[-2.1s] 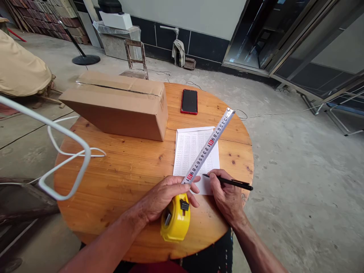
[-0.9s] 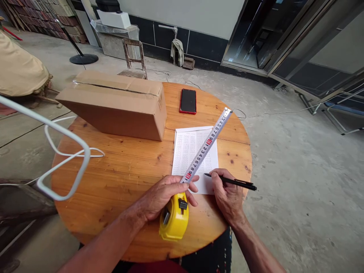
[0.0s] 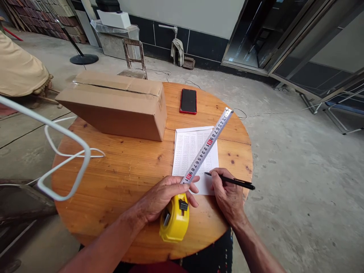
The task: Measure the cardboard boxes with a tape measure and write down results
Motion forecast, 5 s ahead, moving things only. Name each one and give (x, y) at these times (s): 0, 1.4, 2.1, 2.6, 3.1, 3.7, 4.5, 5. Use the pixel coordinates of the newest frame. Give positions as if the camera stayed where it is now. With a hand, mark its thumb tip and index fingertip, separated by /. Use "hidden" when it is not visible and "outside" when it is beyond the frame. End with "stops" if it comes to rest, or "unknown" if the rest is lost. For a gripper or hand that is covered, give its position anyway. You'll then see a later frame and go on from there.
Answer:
yellow tape measure: (175, 218) (172, 222) (115, 242) (62, 237) outside outside outside hidden
black pen: (231, 180) (198, 167) stops
brown cardboard box: (116, 105) (116, 105) (116, 105) (133, 111) (111, 131) (107, 135) (106, 138) (96, 141)
left hand: (190, 186)/(199, 192) (188, 190)/(193, 195) (125, 201)/(140, 205) (59, 217)/(80, 211) (51, 236)/(65, 237) (67, 249)/(99, 234) (91, 251)/(106, 246) unknown
right hand: (214, 173)/(210, 176) (228, 190)/(219, 178) (197, 165)/(199, 145) (136, 111)/(131, 74) (138, 146)/(111, 95) (138, 162)/(114, 107) (134, 175)/(120, 111) (128, 177)/(113, 103)

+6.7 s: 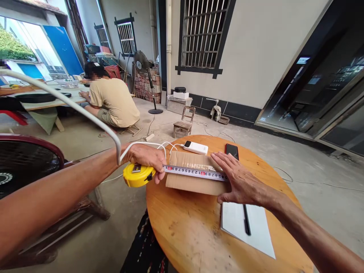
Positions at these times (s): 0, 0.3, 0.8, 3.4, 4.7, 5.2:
yellow tape measure: (138, 174) (128, 183) (118, 223) hidden (250, 271) (252, 272)
black pen: (246, 218) (246, 218) (246, 218) (246, 218) (339, 261) (290, 249)
brown cardboard box: (197, 174) (196, 171) (199, 153) stops
left hand: (163, 174)/(161, 181) (155, 180)/(152, 186) (147, 196)/(146, 206) unknown
right hand: (220, 197)/(212, 155) (217, 197)/(213, 152) (215, 187)/(214, 148) (257, 210)/(246, 207) (331, 251)/(314, 244) (279, 238)/(274, 235)

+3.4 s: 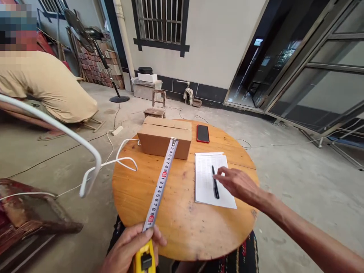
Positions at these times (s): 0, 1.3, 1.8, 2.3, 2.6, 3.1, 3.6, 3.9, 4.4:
yellow tape measure: hidden (216, 227) (217, 227) (225, 223) (223, 222) (221, 219) stops
black pen: (215, 182) (273, 196) (245, 199) (250, 196) stops
right hand: (222, 177)/(214, 177) (269, 192)/(259, 191) (238, 194)/(235, 192) (245, 191)/(237, 186) (236, 187)/(233, 190) stops

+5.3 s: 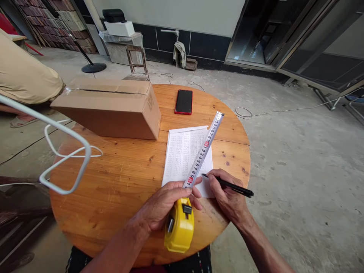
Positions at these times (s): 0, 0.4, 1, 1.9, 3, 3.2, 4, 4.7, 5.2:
black pen: (229, 184) (235, 183) (233, 183) (318, 149) (232, 185) stops
right hand: (212, 176)/(207, 179) (216, 175)/(212, 177) (214, 175)/(211, 177) (300, 134)/(292, 132) (213, 177)/(208, 176) (212, 176)/(208, 176) (211, 177)/(206, 178) (215, 176)/(210, 176) (214, 177)/(209, 177)

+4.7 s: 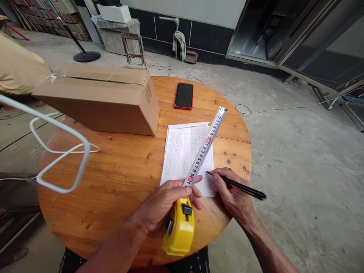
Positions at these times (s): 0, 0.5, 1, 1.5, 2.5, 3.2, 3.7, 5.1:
yellow tape measure: (179, 226) (179, 226) (180, 226) (179, 226) (179, 227) (176, 233) (143, 272) (128, 240)
black pen: (237, 184) (234, 184) (240, 184) (237, 183) (223, 175) (203, 167) (203, 167) hidden
left hand: (196, 187)/(203, 197) (195, 188)/(203, 197) (196, 188)/(203, 198) (195, 188)/(204, 196) (193, 189)/(199, 196) (191, 195)/(194, 201) (160, 216)/(166, 220) (136, 209)/(148, 207)
right hand: (216, 175)/(211, 175) (215, 176)/(210, 176) (218, 174)/(213, 175) (216, 174)/(212, 175) (217, 164)/(208, 154) (226, 156)/(215, 148) (225, 155)/(217, 148) unknown

